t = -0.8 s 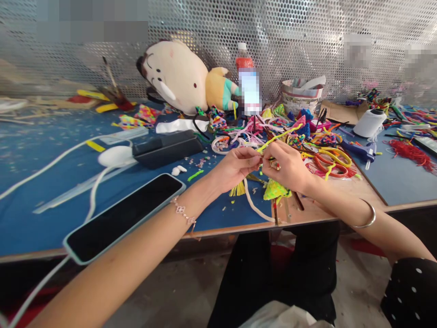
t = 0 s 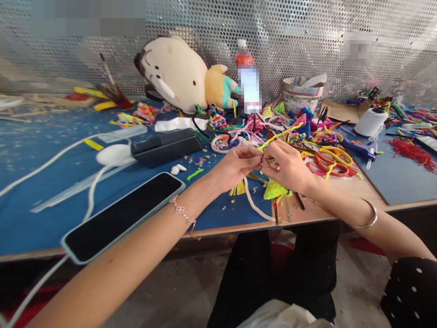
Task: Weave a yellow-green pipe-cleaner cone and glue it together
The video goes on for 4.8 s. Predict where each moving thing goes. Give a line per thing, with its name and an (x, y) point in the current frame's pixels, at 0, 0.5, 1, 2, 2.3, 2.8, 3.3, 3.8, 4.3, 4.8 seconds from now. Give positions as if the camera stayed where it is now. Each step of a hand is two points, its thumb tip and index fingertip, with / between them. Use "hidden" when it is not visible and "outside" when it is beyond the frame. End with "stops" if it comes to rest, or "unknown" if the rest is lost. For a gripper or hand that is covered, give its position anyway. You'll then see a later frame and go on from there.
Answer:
thin strand of small colorful beads: (264, 161) (263, 160) (261, 163) (256, 159) (260, 161) (259, 161) (257, 162) (255, 162) (259, 167) (258, 167)
left hand: (262, 161)/(259, 159) (267, 161)/(259, 156) (262, 161)/(252, 165) (252, 151)/(249, 155) (190, 155)/(185, 156) (188, 162)/(191, 164) (242, 156)/(239, 156) (256, 165)/(247, 159) (258, 168)/(250, 162) (258, 172)/(249, 165)
right hand: (265, 158)/(267, 167) (262, 155)/(264, 165) (261, 156)/(257, 165) (258, 158)/(262, 158) (259, 157)/(262, 157) (259, 157)/(262, 158) (260, 163)/(260, 163) (260, 166)/(259, 166) (262, 169)/(265, 168) (262, 169)/(265, 169)

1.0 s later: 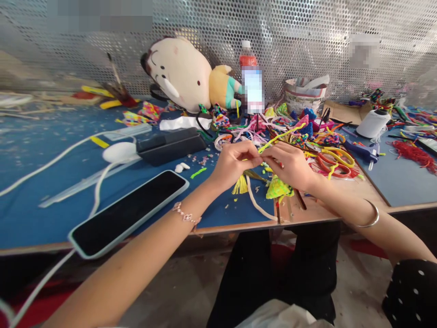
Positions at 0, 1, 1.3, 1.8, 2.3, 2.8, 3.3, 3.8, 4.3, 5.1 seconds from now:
left hand: (265, 160)/(255, 164) (256, 150)/(252, 155) (194, 154)/(189, 155) (192, 161)/(194, 162) (246, 155)/(242, 155) (259, 164)/(251, 159) (261, 168)/(253, 161) (261, 171)/(252, 165) (263, 168)/(256, 162) (262, 169)/(256, 161)
right hand: (264, 156)/(260, 164) (261, 157)/(265, 157) (262, 156)/(265, 157) (262, 157)/(265, 158) (263, 163)/(263, 163) (263, 165)/(263, 165) (265, 168)/(268, 168) (265, 169)/(268, 169) (264, 167)/(268, 167) (261, 168)/(262, 170)

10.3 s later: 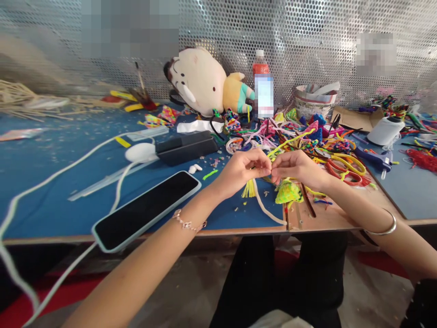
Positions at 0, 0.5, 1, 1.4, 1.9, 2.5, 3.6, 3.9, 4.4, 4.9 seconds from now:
left hand: (272, 171)/(266, 173) (272, 166)/(270, 170) (220, 140)/(226, 143) (193, 155)/(200, 157) (208, 157)/(207, 155) (213, 153)/(212, 156) (271, 172)/(266, 165) (273, 175)/(266, 168) (274, 178)/(266, 170) (276, 179)/(267, 170)
right hand: (269, 178)/(271, 176) (271, 174)/(272, 173) (272, 171)/(271, 170) (272, 171)/(271, 169) (271, 172)/(271, 171) (270, 172)/(270, 172) (272, 169)/(274, 171) (275, 171)/(277, 172) (276, 175)/(278, 174) (277, 175)/(278, 174)

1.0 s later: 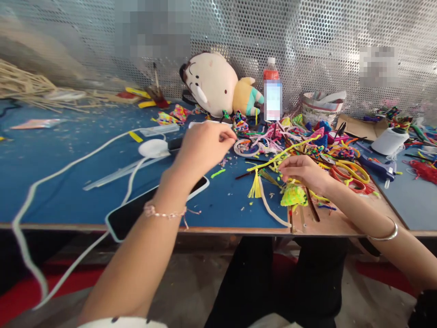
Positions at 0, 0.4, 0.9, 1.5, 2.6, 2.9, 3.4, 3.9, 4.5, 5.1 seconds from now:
left hand: (231, 141)/(236, 144) (203, 154)/(209, 156) (217, 156)/(215, 155) (222, 153)/(221, 156) (280, 175)/(274, 168) (281, 178)/(274, 170) (282, 181)/(274, 172) (283, 181)/(275, 173) (286, 175)/(276, 168) (290, 168)/(279, 168)
right hand: (280, 174)/(278, 172) (279, 173)/(279, 172) (279, 175)/(278, 173) (278, 175)/(277, 174) (280, 172)/(282, 174) (283, 174)/(285, 175) (284, 178)/(286, 177) (284, 178)/(286, 177) (281, 170)/(281, 173) (275, 169)/(280, 172)

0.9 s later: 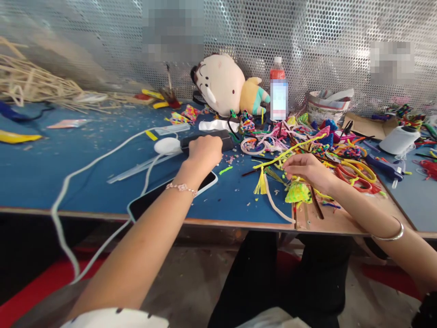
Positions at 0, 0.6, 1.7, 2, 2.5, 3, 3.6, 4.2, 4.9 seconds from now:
left hand: (224, 154)/(223, 153) (229, 151)/(228, 154) (285, 172)/(279, 166) (286, 175)/(279, 168) (286, 178)/(279, 170) (288, 179)/(280, 170) (290, 173)/(281, 166) (295, 166)/(284, 166) (289, 170)/(283, 174)

